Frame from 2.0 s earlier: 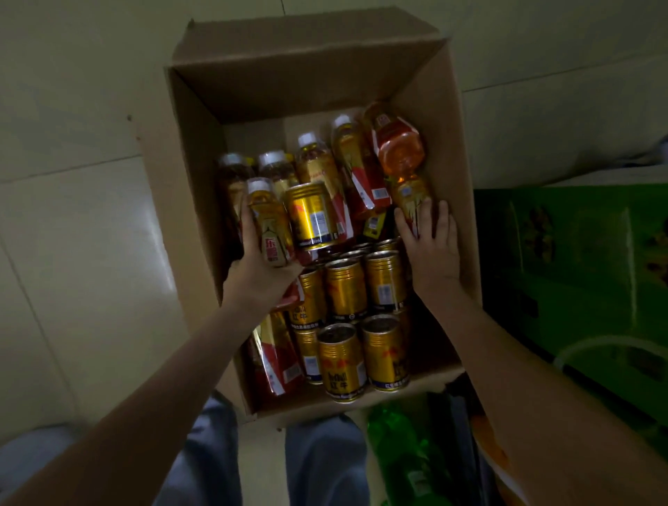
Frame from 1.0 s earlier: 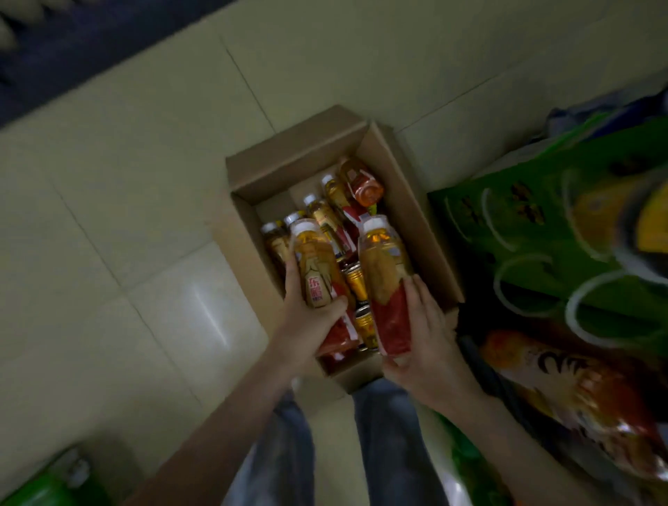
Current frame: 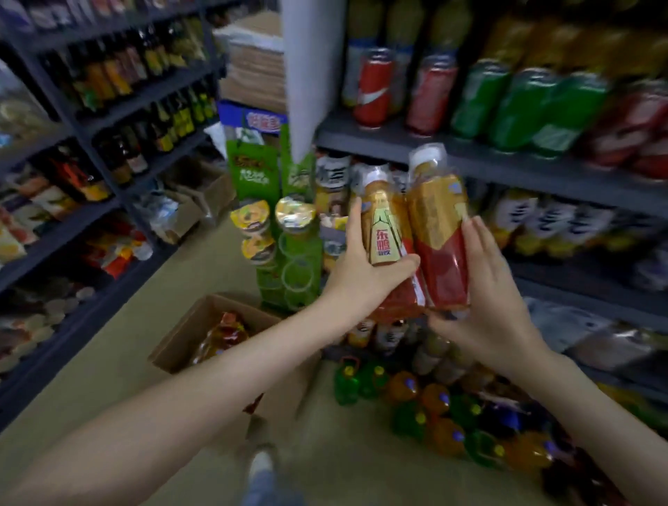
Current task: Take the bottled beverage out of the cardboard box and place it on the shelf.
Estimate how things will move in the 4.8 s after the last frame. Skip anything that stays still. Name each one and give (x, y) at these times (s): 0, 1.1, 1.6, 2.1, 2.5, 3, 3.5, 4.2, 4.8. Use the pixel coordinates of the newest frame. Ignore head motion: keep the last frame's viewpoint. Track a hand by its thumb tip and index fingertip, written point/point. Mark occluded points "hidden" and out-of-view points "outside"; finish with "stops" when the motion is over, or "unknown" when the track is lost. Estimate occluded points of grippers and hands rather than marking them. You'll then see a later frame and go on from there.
gold and red drink bottle: (389, 245) outside outside outside outside outside stops
gold and red drink bottle: (439, 230) outside outside outside outside outside outside outside outside
left hand: (418, 253)/(360, 190) outside outside outside outside outside outside outside outside
right hand: (417, 309)/(465, 220) outside outside outside outside outside outside outside outside

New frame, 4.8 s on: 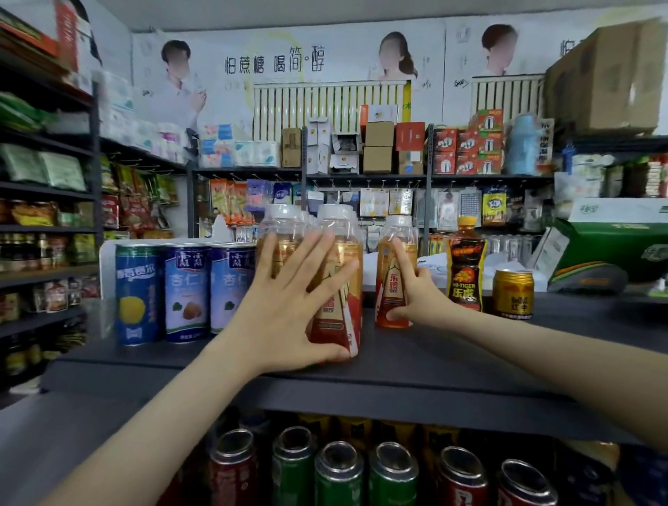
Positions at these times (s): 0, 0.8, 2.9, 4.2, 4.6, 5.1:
gold and red drink bottle: (397, 273) (382, 268) hidden hidden hidden hidden
right hand: (385, 314)/(396, 232) (385, 307)/(378, 241) outside outside outside outside

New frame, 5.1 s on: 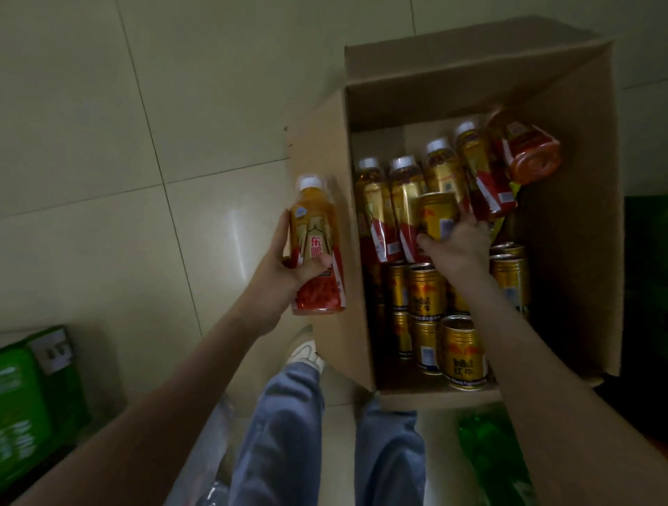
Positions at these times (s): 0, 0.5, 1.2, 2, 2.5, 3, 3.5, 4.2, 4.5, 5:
gold and red drink bottle: (316, 246) (321, 261) (335, 215) hidden hidden hidden hidden hidden hidden hidden
gold drink can: (439, 217) (385, 288) (387, 301) stops
gold and red drink bottle: (448, 183) (448, 183) (447, 190) outside hidden hidden hidden hidden hidden hidden
left hand: (329, 259)/(293, 206) (331, 276)/(297, 226) (347, 225)/(302, 185) unknown
right hand: (418, 233)/(461, 216) (379, 302)/(401, 281) (427, 239)/(466, 181) outside unknown

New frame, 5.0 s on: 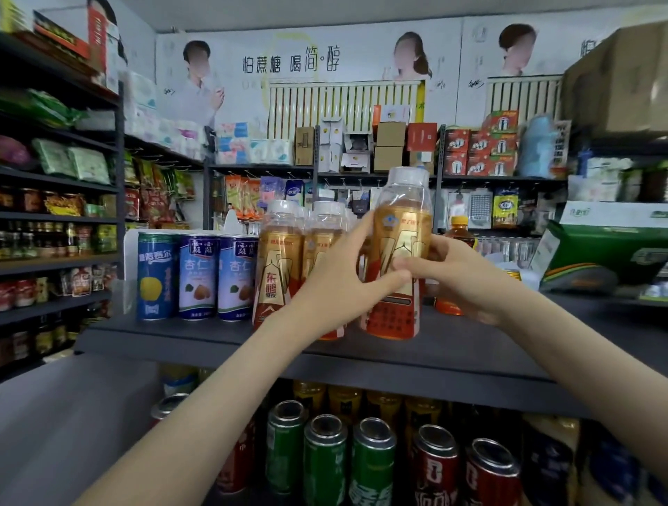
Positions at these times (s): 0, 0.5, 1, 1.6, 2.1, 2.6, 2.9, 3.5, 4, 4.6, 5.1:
gold and red drink bottle: (398, 256) (393, 274) (380, 271) (379, 272) (363, 317) hidden hidden hidden hidden hidden hidden
left hand: (412, 269)/(388, 201) (353, 299)/(323, 229) (360, 300)/(330, 230) (343, 321)/(342, 260) outside outside unknown
right hand: (394, 268)/(385, 250) (384, 307)/(412, 244) (375, 299)/(414, 242) (389, 311)/(375, 248) outside/(248, 498) outside outside outside outside outside outside

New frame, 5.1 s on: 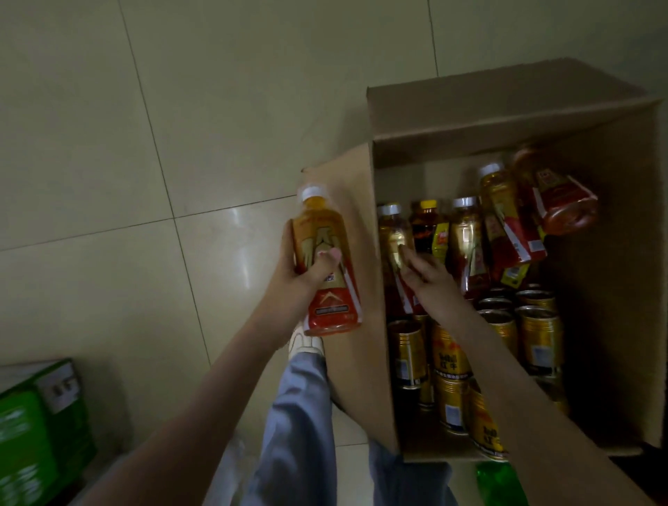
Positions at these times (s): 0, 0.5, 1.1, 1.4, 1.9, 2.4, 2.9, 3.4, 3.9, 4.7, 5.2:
gold and red drink bottle: (326, 262) (336, 278) hidden hidden hidden hidden hidden hidden hidden hidden hidden
gold and red drink bottle: (399, 258) (412, 262) hidden hidden hidden hidden hidden hidden hidden hidden hidden
left hand: (339, 250)/(311, 215) (353, 271)/(312, 225) unknown
right hand: (401, 263)/(400, 236) (403, 293)/(415, 280) unknown

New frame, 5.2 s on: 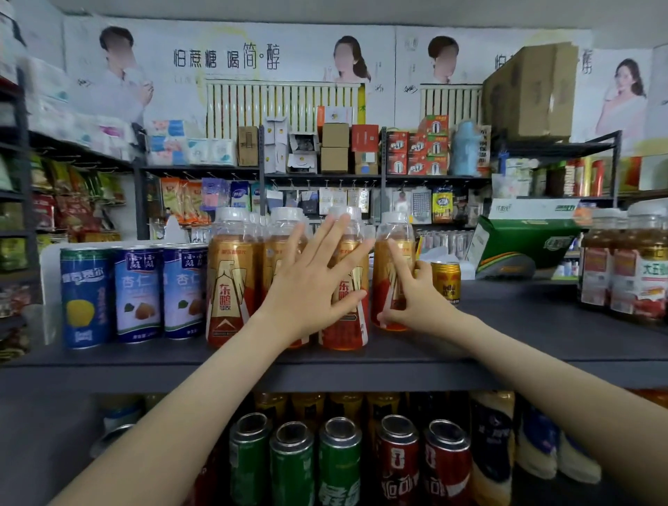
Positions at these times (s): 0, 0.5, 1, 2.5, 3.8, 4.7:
gold and red drink bottle: (395, 273) (380, 268) (377, 265) hidden hidden hidden
left hand: (363, 284)/(366, 234) (366, 299)/(366, 239) (366, 295)/(364, 240) outside unknown
right hand: (375, 316)/(389, 234) (368, 303)/(373, 236) (360, 305)/(364, 245) outside outside outside

